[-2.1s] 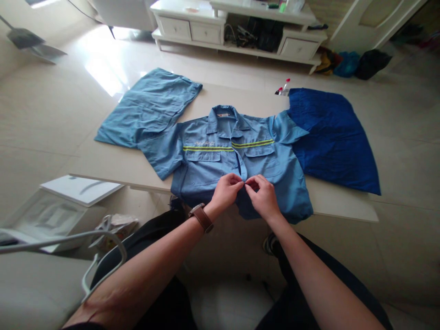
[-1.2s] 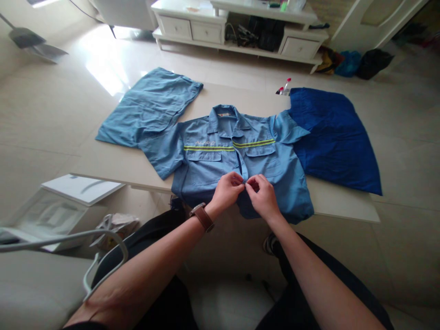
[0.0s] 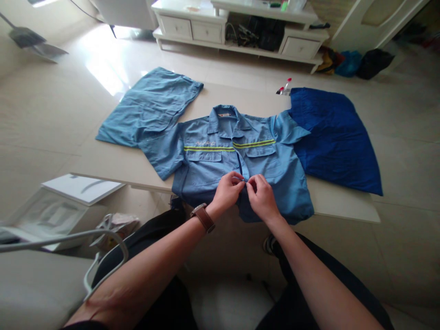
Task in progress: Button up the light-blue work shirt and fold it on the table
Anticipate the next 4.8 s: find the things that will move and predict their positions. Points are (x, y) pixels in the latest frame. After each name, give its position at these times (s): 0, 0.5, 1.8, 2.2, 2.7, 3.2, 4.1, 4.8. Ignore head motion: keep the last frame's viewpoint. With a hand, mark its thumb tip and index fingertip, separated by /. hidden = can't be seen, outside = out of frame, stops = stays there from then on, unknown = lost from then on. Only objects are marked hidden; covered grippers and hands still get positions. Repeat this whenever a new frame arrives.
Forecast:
left hand: (244, 184)/(243, 181) (244, 187)/(243, 181) (242, 190)/(243, 193) (243, 190)/(244, 192) (243, 190)/(243, 193) (243, 190)/(244, 193) (242, 188)/(244, 190) (243, 187)/(239, 195)

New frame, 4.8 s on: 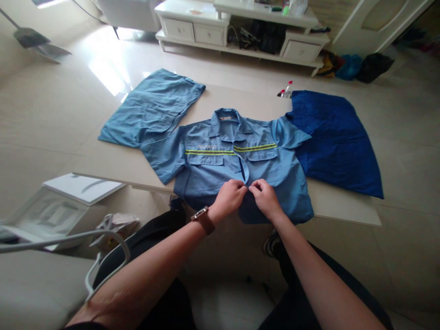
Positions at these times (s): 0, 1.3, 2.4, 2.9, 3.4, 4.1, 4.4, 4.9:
left hand: (244, 189)/(241, 197) (236, 188)/(238, 181) (239, 189)/(241, 189) (238, 187)/(242, 188) (241, 188)/(244, 189) (247, 191)/(247, 191) (250, 187)/(246, 190) (244, 189)/(246, 187)
right hand: (250, 186)/(252, 191) (252, 195)/(245, 180) (250, 193)/(243, 182) (247, 191)/(243, 183) (251, 187)/(245, 181) stops

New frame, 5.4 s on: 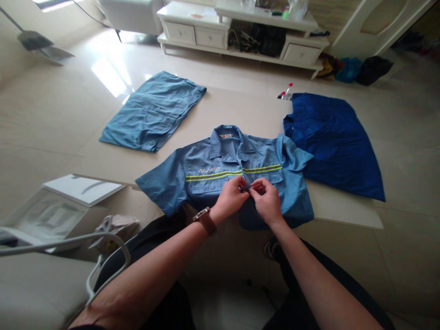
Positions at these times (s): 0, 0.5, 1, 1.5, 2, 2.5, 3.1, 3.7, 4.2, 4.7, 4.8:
light-blue work shirt with yellow stripes: (238, 173) (238, 175) (237, 175) (237, 175) (237, 179) (238, 182) (242, 184) stops
left hand: (243, 194)/(246, 188) (245, 198)/(249, 191) (242, 199)/(249, 191) (248, 196)/(250, 190) (247, 204)/(251, 201) (246, 210)/(252, 207) (236, 186)/(239, 176) (243, 187)/(246, 187) (241, 188)/(248, 187) (249, 189)/(248, 189) (253, 187)/(247, 189)

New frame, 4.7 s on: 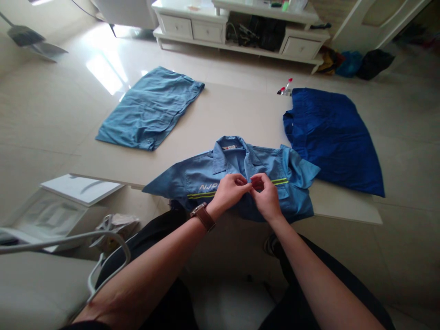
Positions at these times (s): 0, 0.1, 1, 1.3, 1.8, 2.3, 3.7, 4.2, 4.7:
light-blue work shirt with yellow stripes: (244, 182) (245, 182) (247, 182) (246, 185) (240, 185) (233, 188) (228, 164) (233, 169) (228, 163)
left hand: (249, 186)/(248, 187) (252, 185)/(247, 187) (247, 186)/(247, 181) (244, 190)/(246, 183) (184, 170)/(182, 168) (180, 161)/(183, 160) (160, 182)/(157, 178) (196, 184)/(194, 178) (258, 213)/(258, 208)
right hand: (248, 186)/(250, 181) (248, 186)/(250, 181) (249, 182)/(253, 185) (248, 185)/(252, 188) (255, 178)/(256, 177) (290, 170)/(291, 169) (285, 221)/(286, 221) (290, 208)/(298, 216) (297, 130)/(298, 130)

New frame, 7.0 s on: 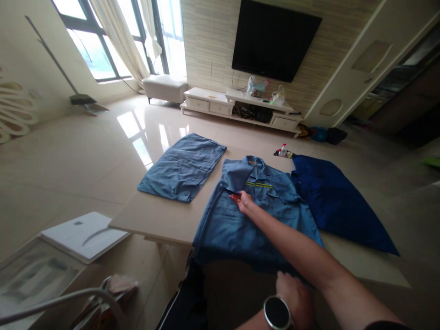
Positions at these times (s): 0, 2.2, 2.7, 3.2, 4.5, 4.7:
light-blue work shirt with yellow stripes: (253, 220) (253, 220) (255, 218) (272, 244) (262, 219) (267, 220)
left hand: (314, 316)/(310, 295) (276, 275)/(273, 272) unknown
right hand: (237, 189)/(234, 189) (280, 235)/(280, 234) (315, 286)/(313, 280) (360, 298)/(352, 298) (320, 216)/(326, 215) (328, 247)/(335, 252)

